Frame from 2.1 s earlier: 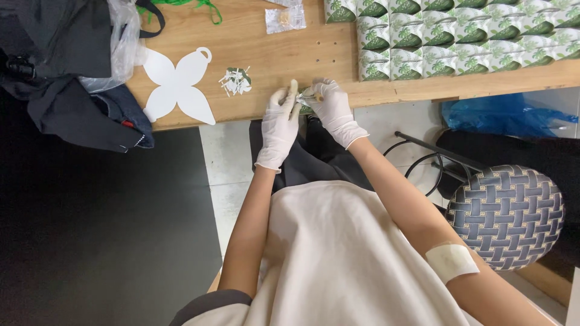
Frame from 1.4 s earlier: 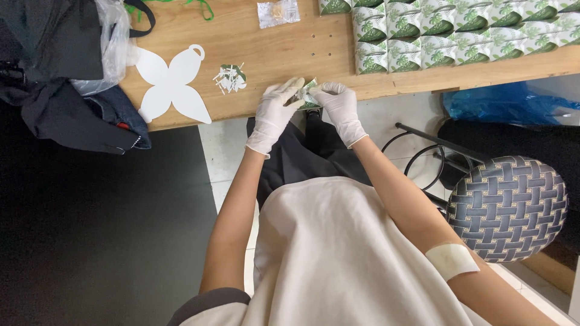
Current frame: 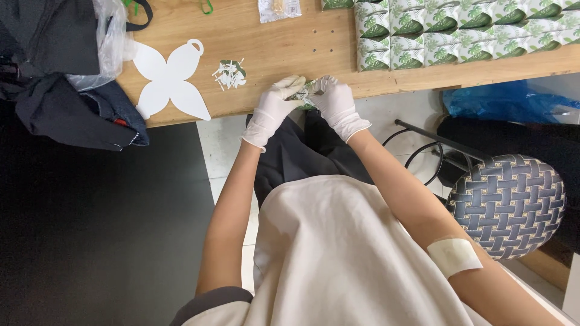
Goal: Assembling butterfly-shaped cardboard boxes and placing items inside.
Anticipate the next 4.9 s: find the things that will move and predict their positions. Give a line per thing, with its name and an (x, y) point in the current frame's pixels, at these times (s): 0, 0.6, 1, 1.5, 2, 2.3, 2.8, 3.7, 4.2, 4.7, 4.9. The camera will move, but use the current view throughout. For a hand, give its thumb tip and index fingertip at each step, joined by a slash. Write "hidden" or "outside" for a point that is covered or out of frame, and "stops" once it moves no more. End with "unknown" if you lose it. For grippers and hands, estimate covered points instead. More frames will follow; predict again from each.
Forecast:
green leaf-patterned folded box: (307, 94) (307, 96) (306, 95) (306, 95) (309, 94) (308, 92) (307, 92) (308, 92) (314, 92) (348, 35) (348, 38)
left hand: (303, 104)/(304, 80) (302, 102)/(298, 88) (297, 99)/(298, 89) (297, 98)/(300, 90) (299, 92)/(298, 90) (300, 89)/(298, 87) (296, 94)/(301, 89) (300, 95)/(304, 89) (306, 94)/(303, 90) (331, 38)/(333, 34) (334, 41)/(335, 37)
right hand: (310, 91)/(314, 90) (310, 96)/(313, 95) (309, 94)/(312, 94) (311, 98)/(310, 92) (313, 95)/(313, 89) (310, 91)/(318, 94) (313, 88)/(313, 93) (314, 88)/(319, 90) (341, 95)/(342, 96) (381, 117)/(375, 120) (380, 120)/(375, 122)

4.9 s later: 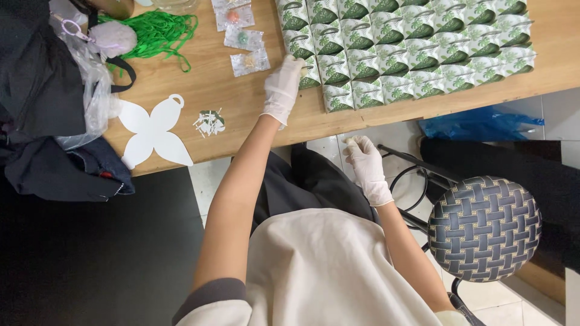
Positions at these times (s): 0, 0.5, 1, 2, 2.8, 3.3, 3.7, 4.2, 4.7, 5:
green leaf-patterned folded box: (306, 72) (291, 80) stops
white butterfly-shaped cardboard cutout: (151, 132) (151, 132) (132, 126) (221, 142) (252, 203) (263, 202) (259, 201) (260, 203) (266, 215) (256, 219)
left hand: (302, 71)/(302, 68) (252, 95)/(242, 97) (179, 145)/(187, 150) (253, 194)/(255, 188) (243, 137)/(224, 111) (255, 134)/(252, 114) (254, 136)/(252, 116) (254, 136)/(251, 120) (237, 135)/(242, 127) (226, 135)/(238, 128)
right hand: (349, 141)/(345, 143) (341, 144)/(336, 145) (324, 143)/(319, 144) (286, 80)/(302, 39) (273, 139)/(272, 135) (265, 136)/(276, 135) (265, 135)/(274, 132) (266, 134)/(278, 130) (261, 149)/(272, 143) (254, 172)/(261, 162)

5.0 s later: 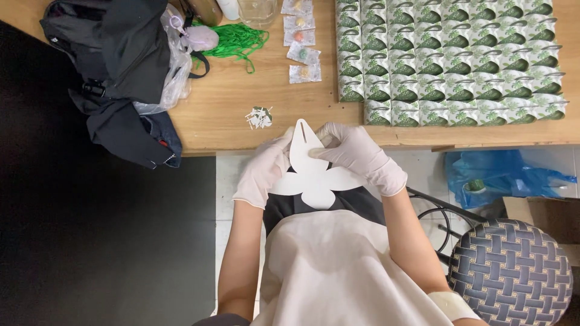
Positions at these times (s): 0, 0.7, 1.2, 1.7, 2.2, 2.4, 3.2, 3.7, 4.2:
white butterfly-shaped cardboard cutout: (315, 179) (326, 171) (325, 149) (343, 172) (343, 176) (337, 174) (321, 177) (316, 179) (338, 156)
left hand: (288, 131)/(297, 130) (250, 116)/(253, 125) (287, 112)/(288, 98) (335, 127)/(337, 106) (331, 133)/(338, 116) (326, 133)/(332, 117) (290, 131)/(297, 122) (288, 131)/(290, 123) (256, 112)/(256, 111)
right hand: (312, 154)/(318, 149) (332, 146)/(341, 143) (361, 127)/(362, 113) (343, 121)/(343, 110) (336, 129)/(337, 119) (332, 132)/(333, 119) (321, 154)/(328, 151) (313, 156)/(324, 154) (346, 134)/(357, 138)

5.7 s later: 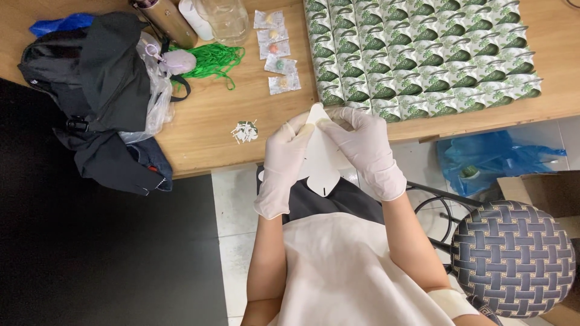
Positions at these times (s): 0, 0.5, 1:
white butterfly-shaped cardboard cutout: (319, 165) (330, 179) (334, 191)
left hand: (310, 128)/(312, 112) (303, 138)/(308, 126) (292, 152)/(295, 146)
right hand: (323, 124)/(327, 116) (320, 133)/(324, 132) (318, 153)/(321, 155)

